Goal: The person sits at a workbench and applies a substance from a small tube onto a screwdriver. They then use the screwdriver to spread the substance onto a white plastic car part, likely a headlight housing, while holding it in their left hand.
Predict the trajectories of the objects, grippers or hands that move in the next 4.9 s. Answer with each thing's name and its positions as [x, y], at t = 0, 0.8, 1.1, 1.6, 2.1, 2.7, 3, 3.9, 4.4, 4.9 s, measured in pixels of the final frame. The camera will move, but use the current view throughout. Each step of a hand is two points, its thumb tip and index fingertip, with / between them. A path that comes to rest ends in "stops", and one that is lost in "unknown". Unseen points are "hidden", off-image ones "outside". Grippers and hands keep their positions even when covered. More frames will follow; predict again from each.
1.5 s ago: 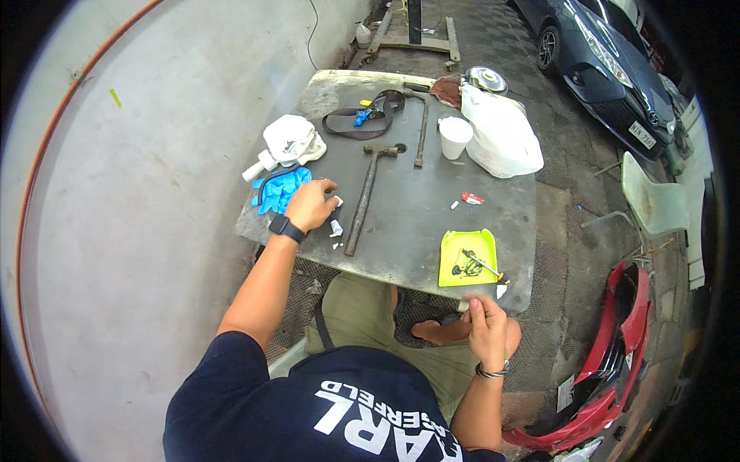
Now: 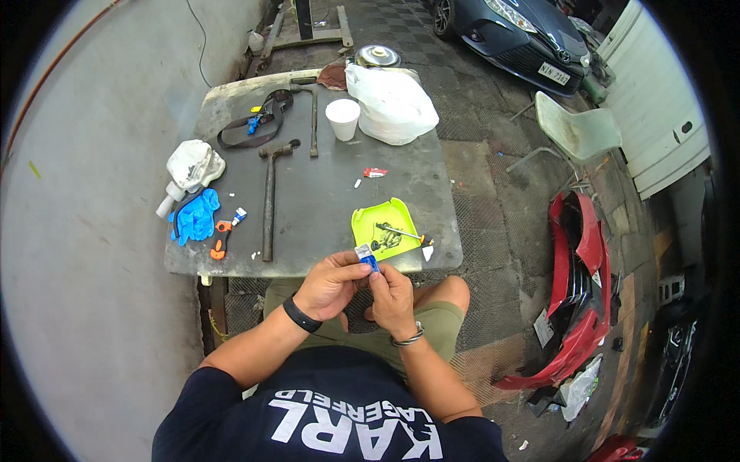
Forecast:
small blue and white tube: [368, 259] [388, 271] [384, 262] [391, 263] [398, 243] [390, 242] [393, 237] [392, 262] [393, 272] [392, 279]
left hand: [363, 262]/[373, 258] [383, 284]/[389, 282] [378, 274]/[375, 271] [375, 279]/[365, 277] [363, 252]/[356, 245] [359, 257]/[353, 250] [368, 257]/[366, 254] [390, 267]/[389, 272] [387, 276]/[385, 276] [387, 283]/[388, 287]
right hand: [373, 272]/[365, 274] [390, 280]/[384, 288] [386, 273]/[379, 279] [398, 267]/[393, 275] [402, 251]/[396, 256] [397, 249]/[392, 253] [394, 246]/[386, 248] [395, 267]/[386, 273] [397, 273]/[385, 276] [394, 281]/[379, 279]

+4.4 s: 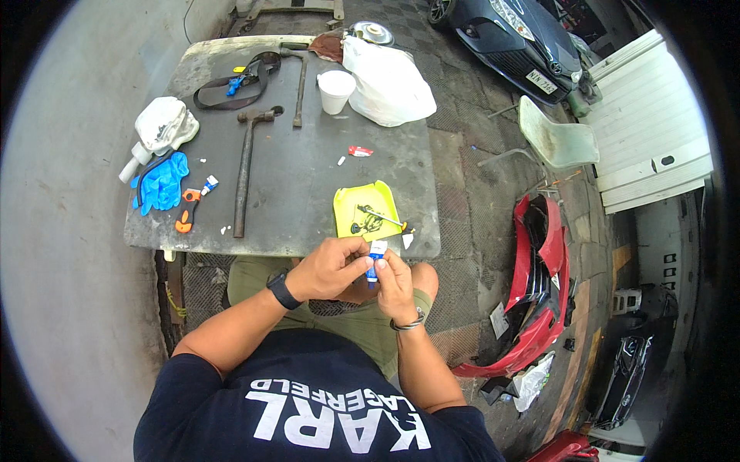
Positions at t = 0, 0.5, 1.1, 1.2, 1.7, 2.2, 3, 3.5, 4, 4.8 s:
small blue and white tube: [375, 259] [375, 266] [366, 264] [367, 259] [373, 231] stops
left hand: [369, 262]/[364, 261] [369, 269]/[367, 273] [363, 259]/[357, 260] [363, 255]/[358, 259] [345, 262]/[337, 251] [349, 259]/[343, 244] stops
right hand: [378, 260]/[364, 261] [376, 268]/[360, 265] [371, 259]/[365, 264] [370, 254]/[365, 258] [376, 232]/[381, 237] stops

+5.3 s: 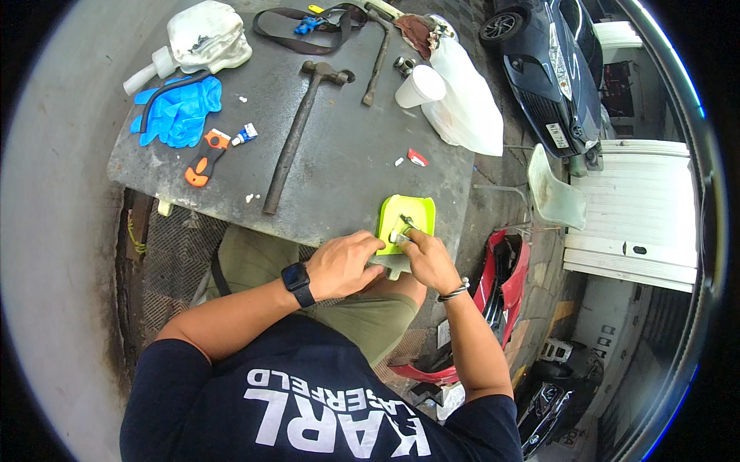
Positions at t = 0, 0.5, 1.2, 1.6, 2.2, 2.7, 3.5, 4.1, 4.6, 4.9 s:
small blue and white tube: [398, 238] [399, 239] [398, 238] [401, 238] [401, 240] [410, 238] [426, 235] [422, 244] [410, 253] [406, 252]
right hand: [406, 242]/[408, 245] [408, 240]/[410, 246] [405, 240]/[407, 245] [404, 240]/[406, 243] [407, 249]/[414, 250] [402, 248]/[406, 249] [426, 238]/[415, 222] [426, 249]/[421, 244] [421, 248]/[416, 241] [418, 247]/[418, 238]

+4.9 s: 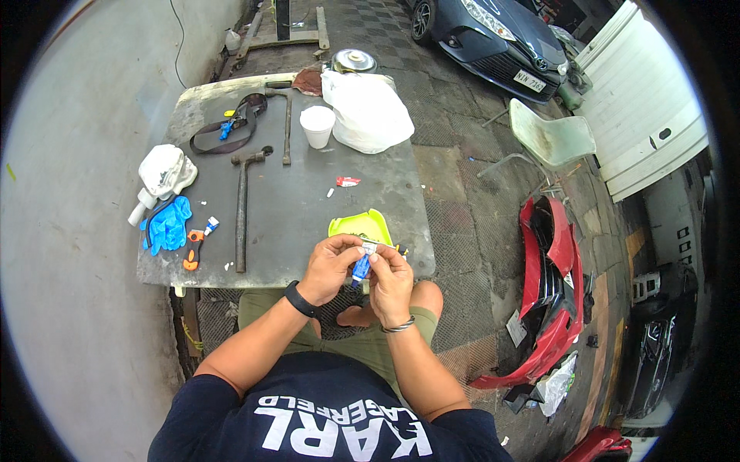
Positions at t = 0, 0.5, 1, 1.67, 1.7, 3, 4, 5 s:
small blue and white tube: [363, 263] [358, 266] [357, 272] [349, 290] [348, 291] [348, 269] [223, 228] [220, 228]
left hand: [360, 250]/[363, 244] [356, 245]/[368, 249] [353, 251]/[364, 260] [355, 275]/[356, 274] [355, 275]/[356, 274] [342, 273]/[336, 257] [230, 241]/[224, 231] [342, 279]/[369, 264]
right hand: [373, 255]/[371, 247] [373, 262]/[373, 254] [370, 269]/[373, 263] [363, 281]/[360, 278] [361, 281]/[360, 279] [358, 268]/[363, 270] [334, 260]/[318, 254] [336, 270]/[315, 244]

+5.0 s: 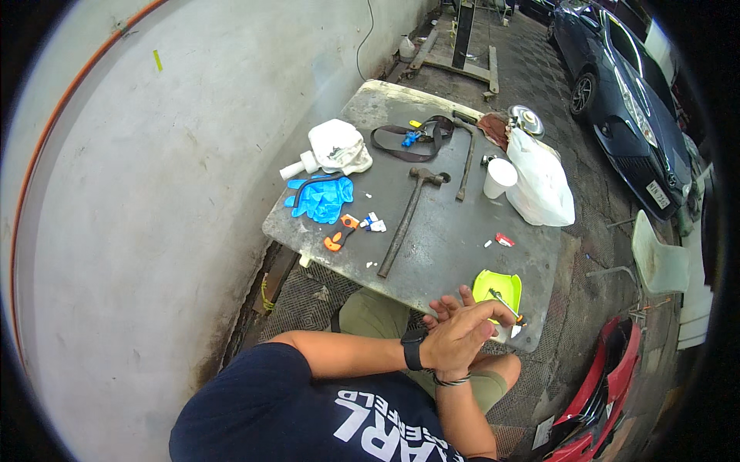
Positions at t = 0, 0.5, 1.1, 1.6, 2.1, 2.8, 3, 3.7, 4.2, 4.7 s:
left hand: [488, 328]/[506, 323] [388, 240]/[393, 221] [466, 312]/[473, 279] [462, 327]/[468, 296] stops
right hand: [473, 315]/[459, 283] [490, 333]/[496, 316] [518, 329]/[526, 318] [504, 300]/[510, 296] [508, 319]/[514, 320] [502, 312]/[508, 313] stops

